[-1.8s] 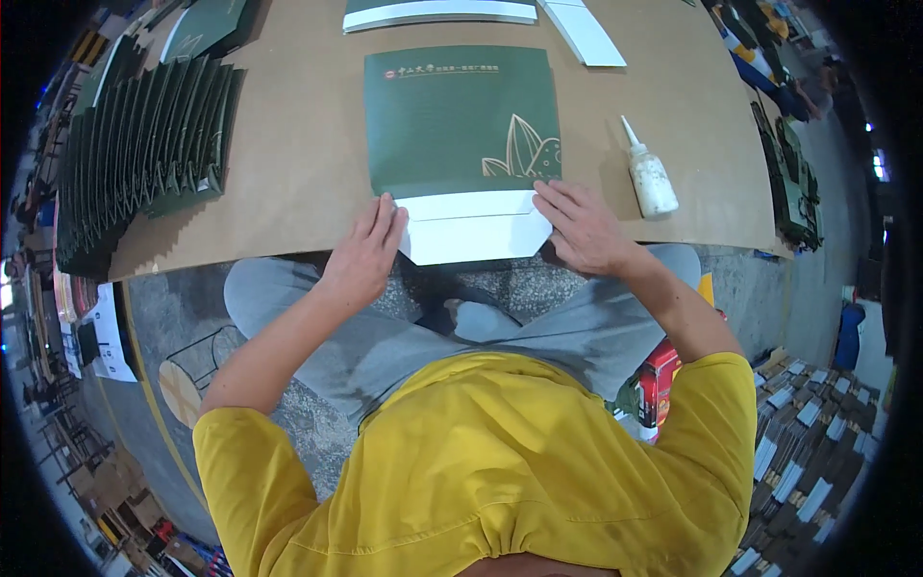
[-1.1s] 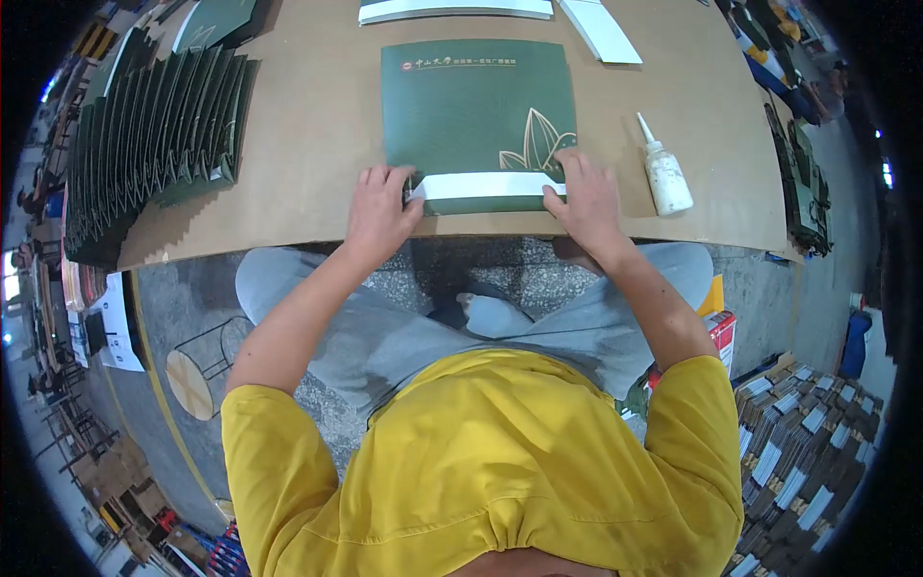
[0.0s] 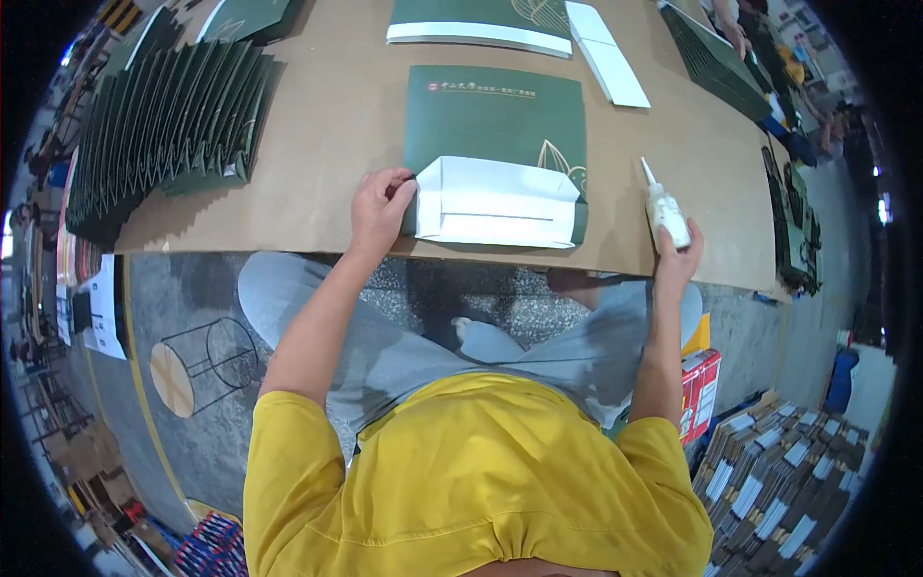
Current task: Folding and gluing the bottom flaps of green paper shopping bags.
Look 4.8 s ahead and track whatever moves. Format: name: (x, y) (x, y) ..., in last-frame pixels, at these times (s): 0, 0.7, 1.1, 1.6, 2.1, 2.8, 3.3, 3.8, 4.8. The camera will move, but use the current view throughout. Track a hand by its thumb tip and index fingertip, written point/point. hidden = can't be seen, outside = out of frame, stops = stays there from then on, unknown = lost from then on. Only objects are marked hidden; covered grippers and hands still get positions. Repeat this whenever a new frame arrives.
white glue bottle: (665, 213) (474, 191) (465, 190) (488, 182) (640, 200) (638, 227) (541, 229) (473, 227) (503, 257)
left hand: (416, 186)/(412, 177) (427, 184)/(424, 178) (428, 182)/(425, 177) (427, 184)/(425, 179) (416, 186)/(414, 180) (411, 185)/(409, 178) (413, 236)/(423, 204) stops
right hand: (662, 226)/(685, 217) (493, 207)/(500, 158) (485, 203)/(483, 157) (504, 199)/(515, 151) (639, 213)/(679, 183) (635, 239)/(670, 213) (550, 241)/(581, 187) (481, 237)/(489, 192) (514, 263)/(519, 223)

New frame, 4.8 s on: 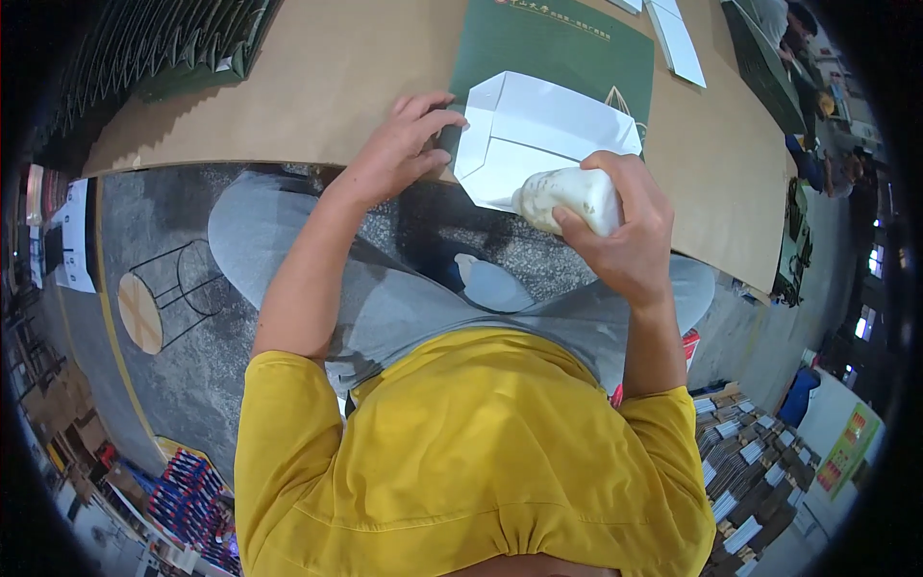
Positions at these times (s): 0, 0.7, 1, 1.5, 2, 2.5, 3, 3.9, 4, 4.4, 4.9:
green paper shopping bag: (548, 95) (549, 102) (547, 101) (546, 105) (544, 104) (542, 104) (541, 100) (545, 103) (550, 87) (539, 83) (513, 68)
white glue bottle: (565, 201) (639, 227) (656, 236) (683, 245) (659, 247) (717, 216) (696, 183) (698, 191) stops
right hand: (569, 210)/(590, 168) (635, 232)/(662, 203) (653, 242)/(680, 217) (680, 248)/(710, 233) (656, 252)/(685, 230) (733, 245)/(721, 226) (688, 186)/(713, 179) (589, 213)/(610, 172) (585, 195)/(609, 168) (588, 160)/(625, 139) (582, 142)/(615, 120)

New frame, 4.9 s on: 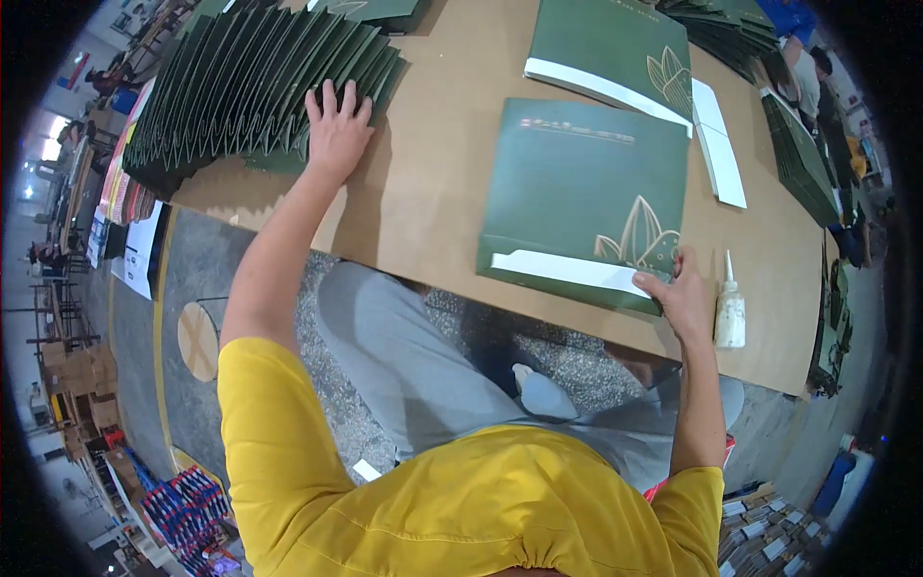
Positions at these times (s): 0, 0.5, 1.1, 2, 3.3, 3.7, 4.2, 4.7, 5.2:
green paper shopping bag: (584, 202) (396, 83) hidden hidden hidden hidden hidden hidden hidden
green paper shopping bag: (611, 50) (611, 50) (604, 106) (599, 288) (596, 283) (597, 268) (615, 257) (623, 259) (630, 269)
left hand: (366, 124)/(363, 98) (346, 108)/(346, 87) (410, 177)/(409, 148) (533, 156)/(517, 146) (546, 219)/(529, 181) (514, 168)/(497, 165) (529, 160)/(518, 164) (526, 170)/(516, 152) (561, 189)/(544, 137)
right hand: (637, 277)/(668, 252) (363, 145)/(393, 128) (595, 192)/(622, 154) (602, 315)/(627, 276) (614, 299)/(652, 262) (644, 229)/(672, 220) (669, 199)/(669, 211) (661, 172)/(667, 166) (632, 157)/(667, 151)

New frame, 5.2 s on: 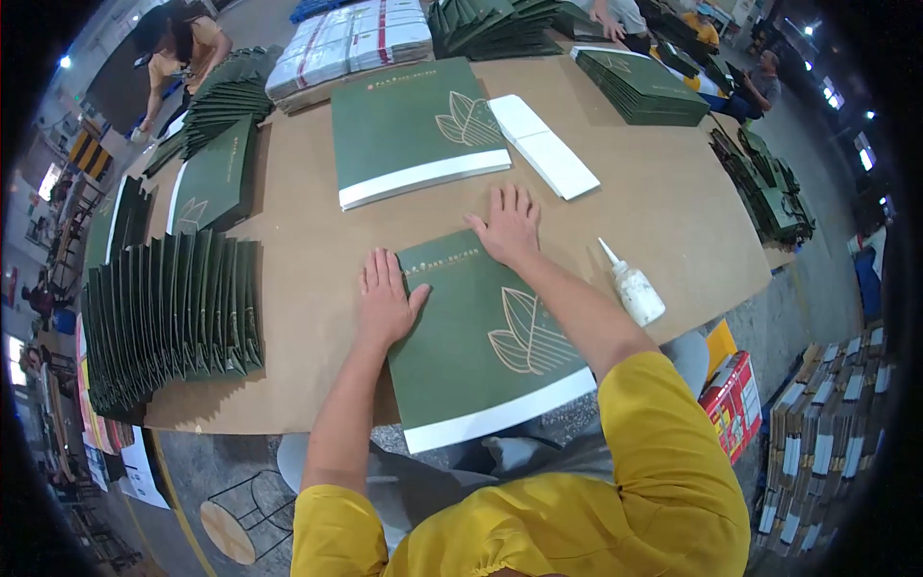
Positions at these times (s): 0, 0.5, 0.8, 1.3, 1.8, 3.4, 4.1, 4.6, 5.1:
green paper shopping bag: (486, 336) (482, 319) (463, 318) (457, 307) (469, 313) (467, 312) (467, 313) (463, 291) (461, 295)
left hand: (423, 285)/(387, 250) (419, 276)/(382, 243) (394, 279)/(358, 247) (390, 358)/(362, 331) (400, 392)/(401, 366) (395, 396)/(402, 385) (390, 397)/(396, 385) (386, 377)/(386, 369) (396, 379)/(396, 372)
right hand: (469, 216)/(498, 186) (544, 313)/(546, 297) (535, 326)/(534, 294) (519, 318)/(527, 285) (571, 334)/(559, 318) (573, 348)/(561, 338) (575, 344)/(560, 340) (577, 309)/(562, 311) (439, 365)/(428, 362)

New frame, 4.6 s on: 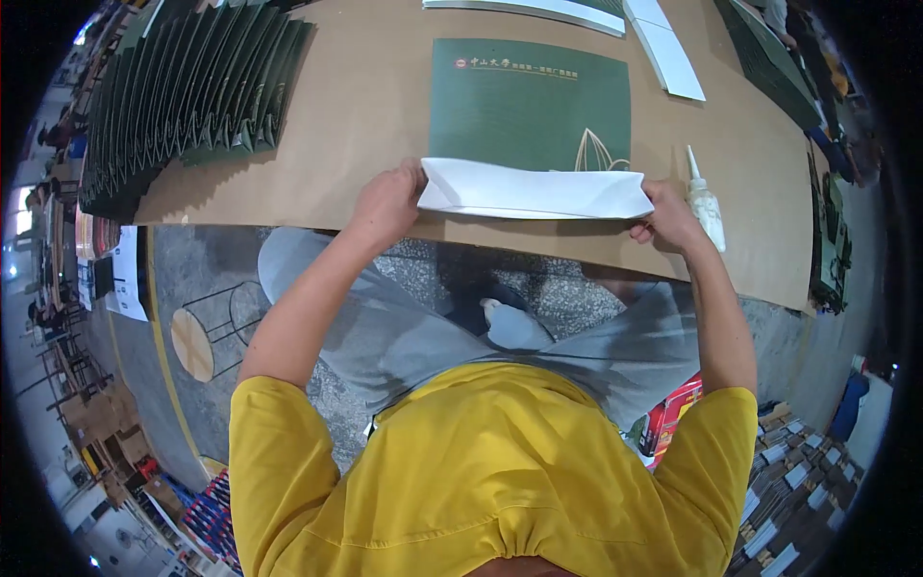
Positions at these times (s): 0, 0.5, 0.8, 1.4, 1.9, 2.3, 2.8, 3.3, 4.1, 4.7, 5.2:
left hand: (411, 191)/(414, 183) (421, 197)/(424, 189) (423, 198)/(421, 191) (428, 186)/(435, 170) (443, 190)/(440, 185) (425, 193)/(428, 169) (412, 196)/(415, 167) (577, 199)/(580, 187) (591, 198)/(591, 191) (592, 199)/(597, 194) (596, 202)/(601, 195)
right hand: (637, 207)/(621, 200) (479, 192)/(467, 186) (462, 207)/(456, 201) (456, 218)/(454, 201) (472, 236)/(467, 220) (671, 206)/(664, 201) (615, 219)/(608, 205) (618, 202)/(604, 202) (629, 170)/(617, 203) (613, 199)/(604, 200) (616, 198)/(609, 200)

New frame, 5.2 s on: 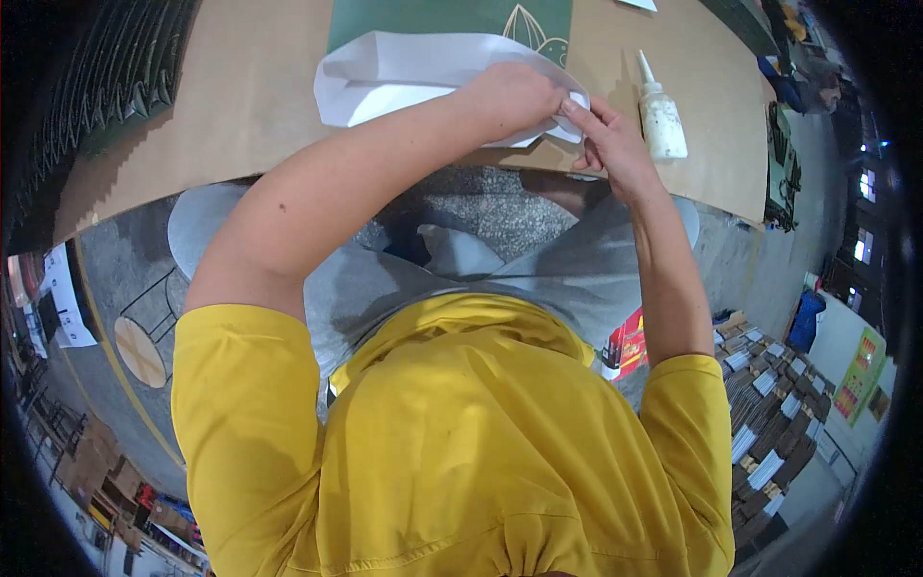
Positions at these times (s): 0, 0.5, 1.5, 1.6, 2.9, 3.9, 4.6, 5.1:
left hand: (542, 109)/(546, 103) (555, 122)/(558, 112) (550, 134)/(557, 114) (550, 130)/(556, 110) (495, 43)/(507, 56) (463, 62)/(456, 77) (458, 46)/(463, 62) (481, 67)/(476, 84)
right hand: (567, 102)/(557, 107) (577, 113)/(582, 98) (579, 99)/(586, 83) (588, 103)/(595, 85) (477, 126)/(522, 81) (465, 134)/(520, 77) (569, 96)/(569, 82) (560, 91)/(554, 78)

